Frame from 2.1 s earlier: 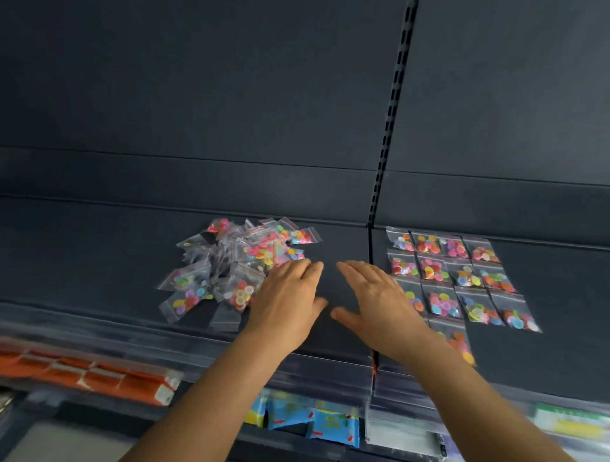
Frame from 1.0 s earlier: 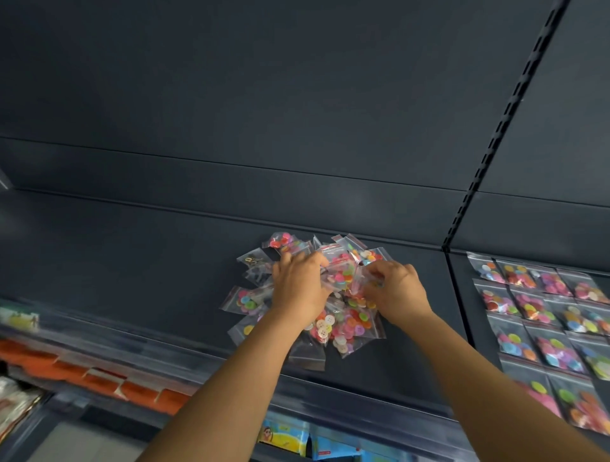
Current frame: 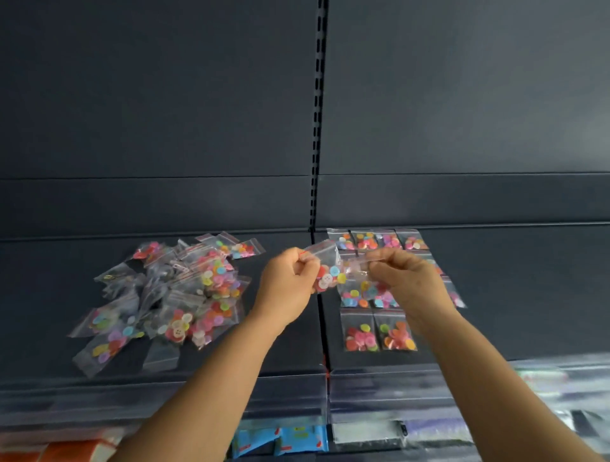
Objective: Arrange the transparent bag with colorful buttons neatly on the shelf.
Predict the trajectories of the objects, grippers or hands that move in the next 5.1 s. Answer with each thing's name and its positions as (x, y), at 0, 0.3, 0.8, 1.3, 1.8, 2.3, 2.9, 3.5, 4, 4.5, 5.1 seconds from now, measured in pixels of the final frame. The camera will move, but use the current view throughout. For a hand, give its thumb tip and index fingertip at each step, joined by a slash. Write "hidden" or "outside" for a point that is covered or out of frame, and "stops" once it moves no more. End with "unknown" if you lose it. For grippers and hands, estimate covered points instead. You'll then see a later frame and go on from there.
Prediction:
clear bag of colorful buttons: (326, 269) (407, 298) (430, 332) (432, 331) (430, 332) stops
clear bag of colorful buttons: (362, 277) (442, 295) (453, 330) (457, 330) stops
clear bag of colorful buttons: hidden hidden hidden hidden hidden hidden hidden (219, 252) (306, 237) (414, 234) (437, 243)
clear bag of colorful buttons: (246, 250) (246, 250) (246, 250) (246, 250) (246, 250) (246, 250) (242, 250) (248, 244) (335, 222) (446, 226) (454, 240)
left hand: (314, 258)/(320, 265) (398, 284)/(403, 289) (428, 309)/(415, 282) (451, 333)/(443, 313) (387, 305)/(371, 261) (246, 287)/(231, 252) (218, 265)/(201, 243) (220, 252)/(212, 248) (302, 225)/(307, 229) (415, 221)/(415, 227) (440, 227)/(427, 215)
right hand: (371, 267)/(365, 266) (449, 276)/(444, 280) (465, 308)/(465, 296) (460, 334)/(456, 329) (390, 308)/(382, 261) (259, 287)/(257, 249) (243, 249)/(250, 240) (246, 243)/(253, 242) (339, 212)/(334, 216) (458, 213)/(455, 222) (470, 227)/(467, 219)

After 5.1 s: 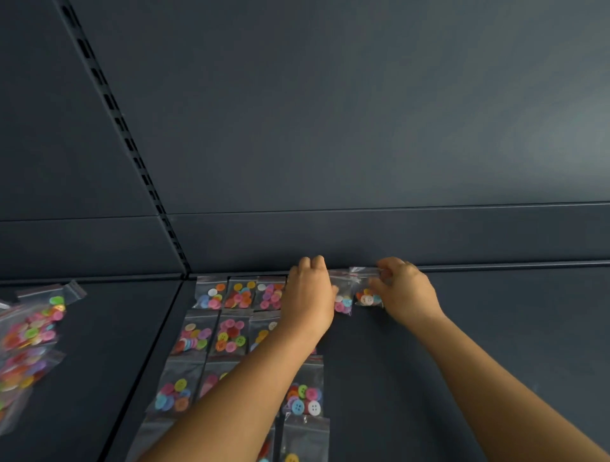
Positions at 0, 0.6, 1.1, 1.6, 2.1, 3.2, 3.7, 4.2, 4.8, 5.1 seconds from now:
clear bag of colorful buttons: (33, 324) (33, 324) (33, 324) (33, 324) hidden (5, 314) outside outside (120, 308) (240, 308)
clear bag of colorful buttons: hidden hidden hidden hidden hidden (63, 332) (52, 329) (52, 321) (177, 294) (291, 297)
left hand: (332, 279)/(322, 260) (341, 304)/(347, 288) (339, 306)/(344, 291) (240, 300)/(234, 256) (56, 329)/(49, 281) outside outside outside (121, 297)/(129, 299) (235, 299)/(239, 303)
right hand: (374, 277)/(378, 263) (369, 290)/(362, 299) (359, 289)/(355, 291) (244, 298)/(252, 255) (60, 325)/(79, 280) (80, 290)/(78, 296) (19, 330)/(42, 322) (48, 318)/(43, 322) (177, 291)/(176, 295) (297, 290)/(297, 299)

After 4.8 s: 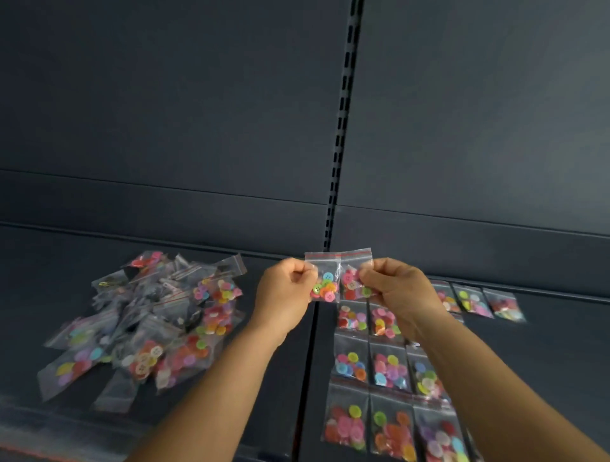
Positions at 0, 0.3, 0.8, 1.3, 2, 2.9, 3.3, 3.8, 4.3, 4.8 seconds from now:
clear bag of colorful buttons: (323, 278) (421, 296) (489, 329) (492, 337) (497, 337) (488, 338) stops
clear bag of colorful buttons: (356, 276) (454, 296) (513, 334) (517, 342) (520, 340) (525, 342) stops
clear bag of colorful buttons: hidden hidden hidden hidden hidden hidden hidden (204, 320) (212, 296) (343, 294)
clear bag of colorful buttons: hidden hidden hidden hidden hidden hidden (211, 292) (222, 288) (256, 265) (377, 289)
left hand: (312, 270)/(318, 273) (411, 289)/(413, 293) (483, 314)/(477, 304) (503, 335)/(496, 318) (511, 340)/(498, 312) (278, 326)/(266, 277) (215, 330)/(221, 302) (222, 315)/(215, 298) (225, 295)/(221, 299) (336, 302)/(333, 286)
right hand: (357, 273)/(357, 277) (467, 291)/(468, 299) (533, 327)/(537, 321) (523, 347)/(510, 339) (523, 345)/(514, 334) (279, 332)/(282, 278) (230, 319)/(225, 286) (230, 288)/(239, 280) (261, 277)/(261, 274) (366, 299)/(370, 303)

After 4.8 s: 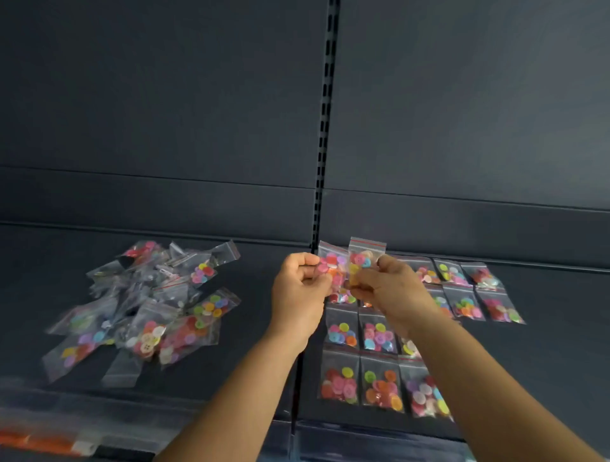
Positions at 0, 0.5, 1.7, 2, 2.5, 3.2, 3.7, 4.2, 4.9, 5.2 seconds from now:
clear bag of colorful buttons: (333, 265) (469, 291) (500, 346) (505, 344) (501, 344) (496, 345) stops
clear bag of colorful buttons: (364, 261) (508, 296) (525, 348) stops
clear bag of colorful buttons: (148, 334) (148, 334) (148, 334) (148, 334) (148, 334) (148, 334) (148, 334) (148, 329) (148, 322) (168, 307)
clear bag of colorful buttons: (214, 307) (214, 307) (214, 307) (214, 307) (214, 307) (214, 307) (214, 307) (214, 307) (208, 301) (209, 291)
left hand: (327, 276)/(323, 261) (488, 291)/(473, 292) (493, 309)/(475, 292) (513, 344)/(501, 329) (505, 347)/(503, 333) (470, 341)/(458, 290) (294, 334)/(282, 283) (164, 324)/(163, 287) (148, 319)/(141, 309) (168, 300)/(170, 303)
right hand: (354, 273)/(358, 275) (500, 282)/(484, 293) (544, 334)/(537, 313) (524, 350)/(510, 341) (524, 342)/(511, 330) (474, 341)/(464, 289) (296, 337)/(293, 285) (203, 322)/(212, 289) (212, 309)/(219, 306) (212, 290)/(212, 289)

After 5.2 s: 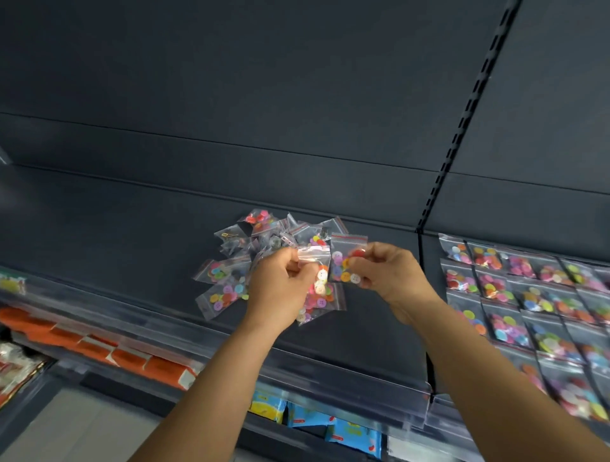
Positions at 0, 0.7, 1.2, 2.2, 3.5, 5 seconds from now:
clear bag of colorful buttons: (315, 270) (527, 317) outside outside stops
clear bag of colorful buttons: (348, 260) (567, 322) outside outside stops
clear bag of colorful buttons: (324, 298) (324, 298) (324, 298) (324, 298) (324, 298) (345, 283)
left hand: (313, 263)/(313, 266) (522, 296)/(529, 302) outside outside (434, 321)/(422, 268) (332, 282)/(329, 267)
right hand: (346, 260)/(347, 259) (586, 301)/(580, 316) outside outside (442, 329)/(437, 273) (346, 288)/(342, 274)

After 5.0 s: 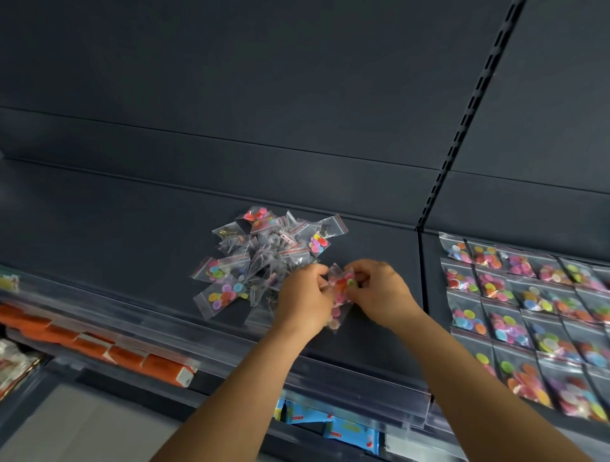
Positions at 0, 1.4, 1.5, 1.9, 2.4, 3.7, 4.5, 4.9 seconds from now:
clear bag of colorful buttons: (333, 289) outside outside outside outside outside outside outside
clear bag of colorful buttons: (345, 282) outside outside outside outside hidden outside outside
left hand: (333, 281)/(330, 266) outside outside outside outside outside outside (546, 299)/(526, 249)
right hand: (346, 287)/(342, 272) outside outside outside outside outside outside (550, 305)/(541, 254)

